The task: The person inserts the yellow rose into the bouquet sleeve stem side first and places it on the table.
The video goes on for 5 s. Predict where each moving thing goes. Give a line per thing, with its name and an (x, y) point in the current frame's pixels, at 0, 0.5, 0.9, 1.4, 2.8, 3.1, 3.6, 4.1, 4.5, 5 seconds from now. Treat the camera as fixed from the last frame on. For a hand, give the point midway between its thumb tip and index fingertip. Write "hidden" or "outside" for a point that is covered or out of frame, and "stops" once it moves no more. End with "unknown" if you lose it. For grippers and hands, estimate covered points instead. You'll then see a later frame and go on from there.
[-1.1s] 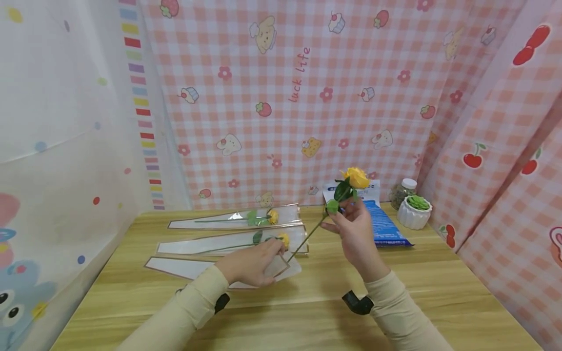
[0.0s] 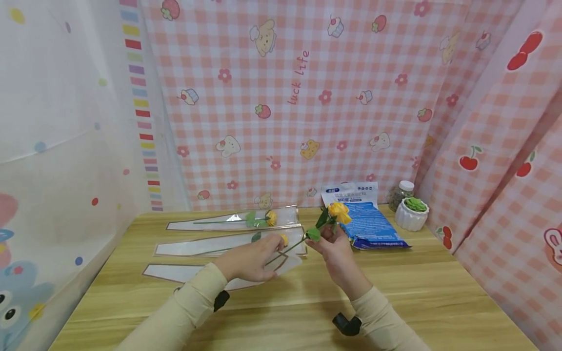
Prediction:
yellow rose: (325, 218) (316, 225) (310, 233) (306, 236) (305, 236) (300, 237) (294, 241) (291, 244) (286, 246) (281, 248)
clear bouquet sleeve: (195, 273) (233, 284) (234, 285) (236, 285) (233, 285) (232, 283) (184, 280) (190, 268) (190, 270) (185, 277)
left hand: (279, 258) (278, 258) (277, 258) (278, 257) (273, 255) (271, 255) stops
right hand: (310, 227) (303, 235) (299, 238) (294, 242) (317, 224) (318, 224) (316, 230) (314, 237) (307, 239) (303, 243)

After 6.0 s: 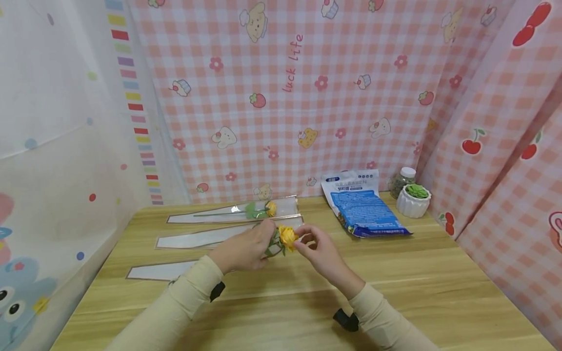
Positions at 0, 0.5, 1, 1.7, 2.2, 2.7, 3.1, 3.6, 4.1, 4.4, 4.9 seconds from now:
yellow rose: (276, 244) (280, 240) (282, 240) (278, 245) (276, 248) (274, 249) hidden hidden hidden hidden (264, 248)
clear bouquet sleeve: (186, 269) (186, 270) (186, 270) (185, 271) (183, 272) (182, 272) (182, 273) (185, 271) (194, 266) (199, 266) (198, 262)
left hand: (270, 244) (271, 244) (273, 243) (273, 244) (272, 245) (271, 246) (272, 246) (271, 247) (277, 249) (281, 252) (274, 244)
right hand: (293, 235) (292, 235) (290, 235) (283, 238) (279, 237) (277, 237) (276, 238) (279, 235) (268, 252) (271, 257) (279, 249)

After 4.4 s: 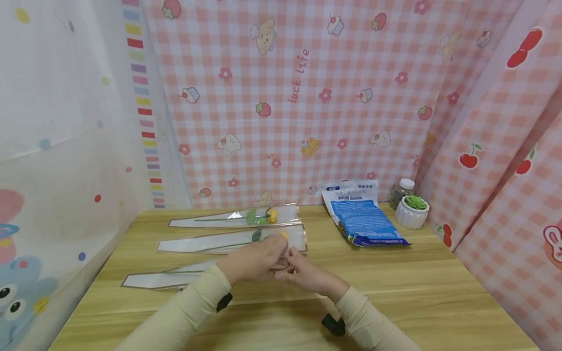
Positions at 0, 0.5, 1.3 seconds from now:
right hand: (272, 263) (280, 255) unknown

